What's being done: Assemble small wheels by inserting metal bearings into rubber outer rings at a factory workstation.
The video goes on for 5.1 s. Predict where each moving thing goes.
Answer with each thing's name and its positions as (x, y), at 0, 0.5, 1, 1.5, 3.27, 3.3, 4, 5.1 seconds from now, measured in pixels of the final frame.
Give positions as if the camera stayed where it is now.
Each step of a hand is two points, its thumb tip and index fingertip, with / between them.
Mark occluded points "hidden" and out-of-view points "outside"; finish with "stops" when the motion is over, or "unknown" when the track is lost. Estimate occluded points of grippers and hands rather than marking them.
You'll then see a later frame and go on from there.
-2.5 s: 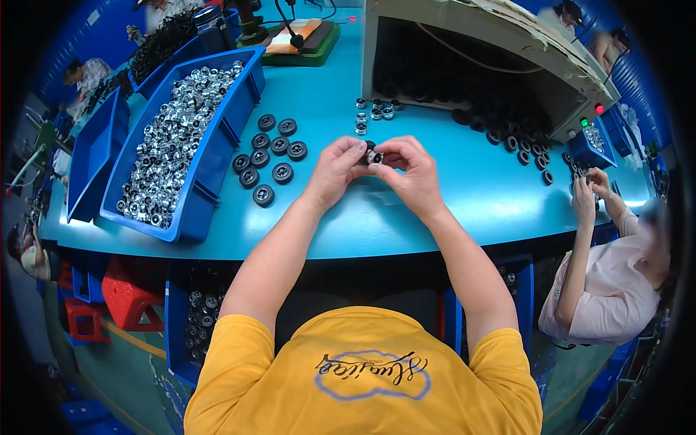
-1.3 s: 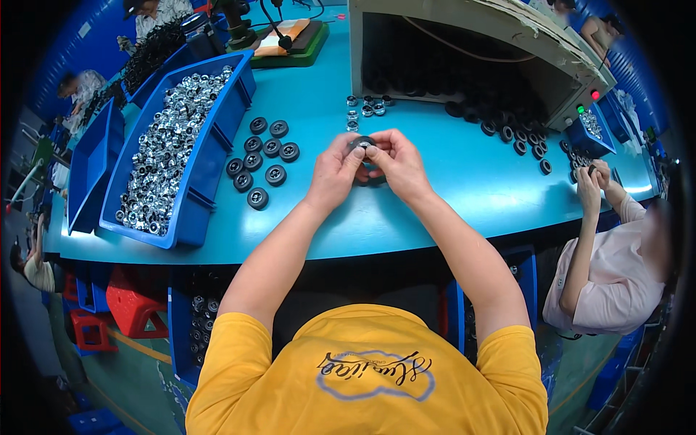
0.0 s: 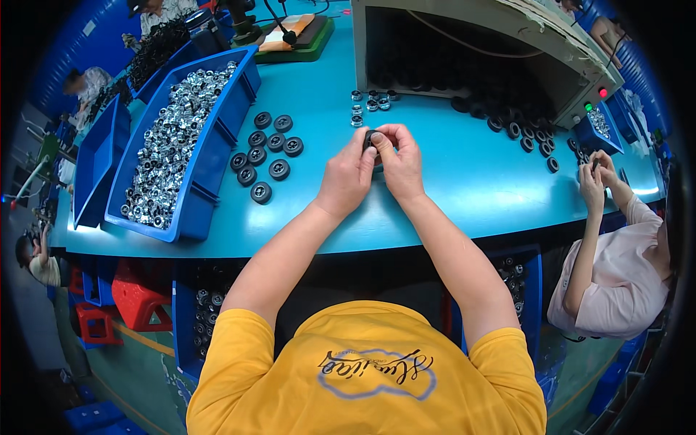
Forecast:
black rubber ring: (372, 140) (367, 140) (365, 139) (364, 136) (299, 102) stops
silver metal bearing: (374, 140) (368, 141) (367, 140) (364, 136) (299, 101) stops
black rubber ring: (460, 104) (460, 104) (460, 104) (460, 104) (364, 130) (364, 131) (360, 132) (358, 133)
left hand: (369, 149)/(370, 130) (368, 148)/(367, 126) (365, 156)/(364, 123) (366, 153)/(361, 128) (374, 150)/(366, 134) (373, 149)/(366, 136) (359, 142)/(358, 143) (361, 143)/(356, 143)
right hand: (371, 137)/(375, 135) (371, 138)/(374, 135) (372, 142)/(370, 136) (383, 132)/(375, 130) (380, 123)/(371, 121) (380, 124)/(372, 121) (366, 138)/(371, 123) (364, 136)/(364, 127)

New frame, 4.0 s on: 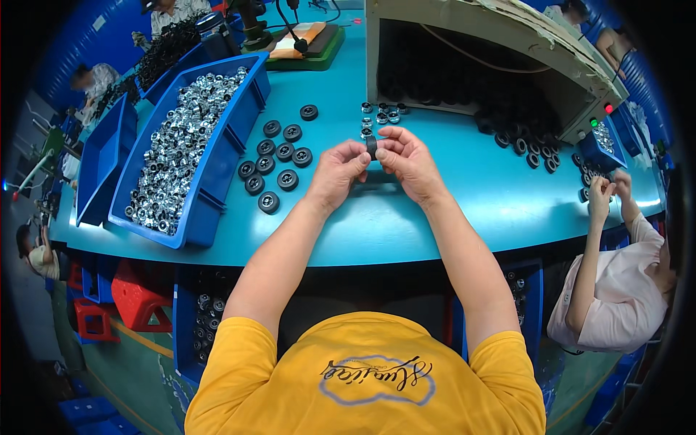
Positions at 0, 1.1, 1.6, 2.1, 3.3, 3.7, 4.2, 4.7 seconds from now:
silver metal bearing: (367, 133) (367, 133) (367, 133) (367, 133) (377, 151) (380, 152) (376, 157) (377, 157)
right hand: (376, 152)/(382, 137) (374, 150)/(374, 140) (381, 150)/(377, 143) (370, 163)/(373, 156) (378, 161)/(380, 142) (381, 161)/(383, 140) (383, 163)/(383, 148) (380, 157)/(378, 146)

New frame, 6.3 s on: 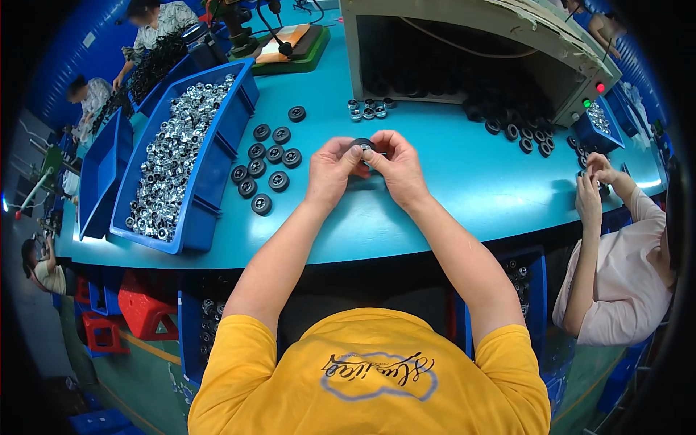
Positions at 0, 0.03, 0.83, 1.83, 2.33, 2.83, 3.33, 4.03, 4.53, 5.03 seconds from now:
black rubber ring: (362, 148) (363, 149) (368, 146) (370, 147) (366, 148) (369, 144) (364, 149) (369, 155) (366, 155) (342, 139)
silver metal bearing: (362, 151) (363, 152) (367, 148) (366, 149) (366, 149) (366, 144) (363, 150) (368, 156) (365, 156) (342, 138)
left hand: (358, 148)/(361, 146) (358, 148)/(361, 145) (363, 151)/(370, 140) (361, 154)/(362, 136) (365, 156)/(366, 136) (364, 163)/(363, 130) (365, 165)/(364, 135) (371, 172)/(373, 145) (372, 165)/(370, 143) (350, 151)/(336, 130)
right hand: (362, 151)/(371, 145) (362, 151)/(371, 145) (365, 145)/(365, 137) (368, 154)/(368, 140) (372, 146)/(365, 138) (369, 156)/(371, 128) (373, 148)/(372, 129) (378, 144)/(379, 139) (376, 144)/(376, 141) (379, 137)/(376, 135)

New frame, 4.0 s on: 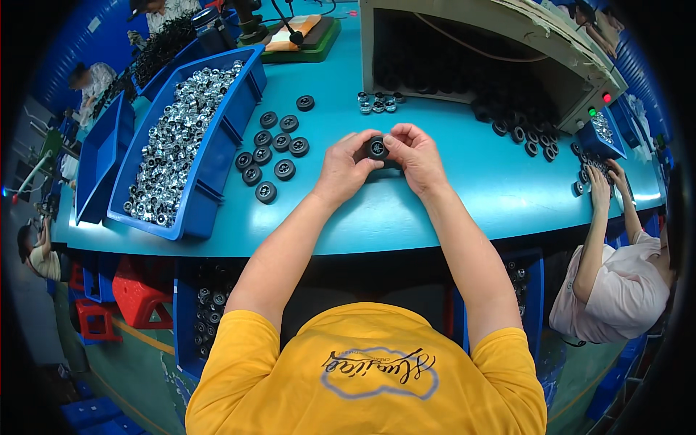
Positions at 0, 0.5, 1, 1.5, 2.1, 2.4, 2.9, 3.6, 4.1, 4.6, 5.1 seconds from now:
black rubber ring: (377, 148) (374, 148) (351, 130) (321, 136) stops
silver metal bearing: (377, 148) (374, 148) (351, 129) (336, 132) (317, 136) stops
black rubber ring: hidden hidden (482, 115) (479, 111) (475, 117) (383, 135) (371, 140) (383, 139) (387, 143) (388, 138) (392, 138)
left hand: (379, 164)/(382, 137) (380, 157)/(379, 135) (359, 142)/(345, 120) (315, 130)/(307, 124) (384, 182)/(382, 174) (384, 159)/(378, 136) (363, 148)/(367, 149) (356, 146)/(356, 149) stops
right hand: (387, 137)/(388, 132) (385, 137)/(386, 134) (389, 130)/(385, 128) (472, 118)/(477, 104) (469, 118)/(476, 106) (395, 127)/(389, 121) (371, 140)/(363, 138) (366, 145)/(366, 147) (365, 144)/(366, 152) (363, 149)/(370, 149) (368, 140)/(369, 147)

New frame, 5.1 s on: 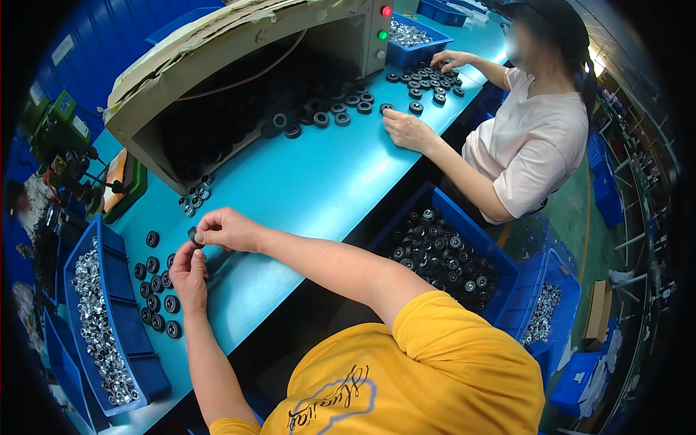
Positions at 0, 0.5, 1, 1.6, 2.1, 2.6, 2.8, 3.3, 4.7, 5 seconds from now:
silver metal bearing: (204, 194) (204, 194) (204, 194) (204, 194) (204, 194) (204, 194) (204, 194) (209, 191) (203, 241) (206, 243)
left hand: (195, 248)/(199, 247) (195, 247)/(198, 247) (199, 244)/(202, 245) (193, 246)/(201, 245) (193, 245)/(200, 246) (200, 241)/(206, 242) (203, 242)/(207, 242) (186, 242)/(197, 240) (199, 243)/(203, 230) (202, 244)/(203, 233)
right hand: (196, 242)/(203, 244) (196, 247)/(204, 245) (204, 246)/(210, 241) (201, 246)/(208, 246) (206, 250)/(210, 246) (204, 239)/(209, 238) (203, 237)/(208, 238) (214, 198)/(206, 188) (206, 246)/(201, 227) (203, 245)/(200, 232)

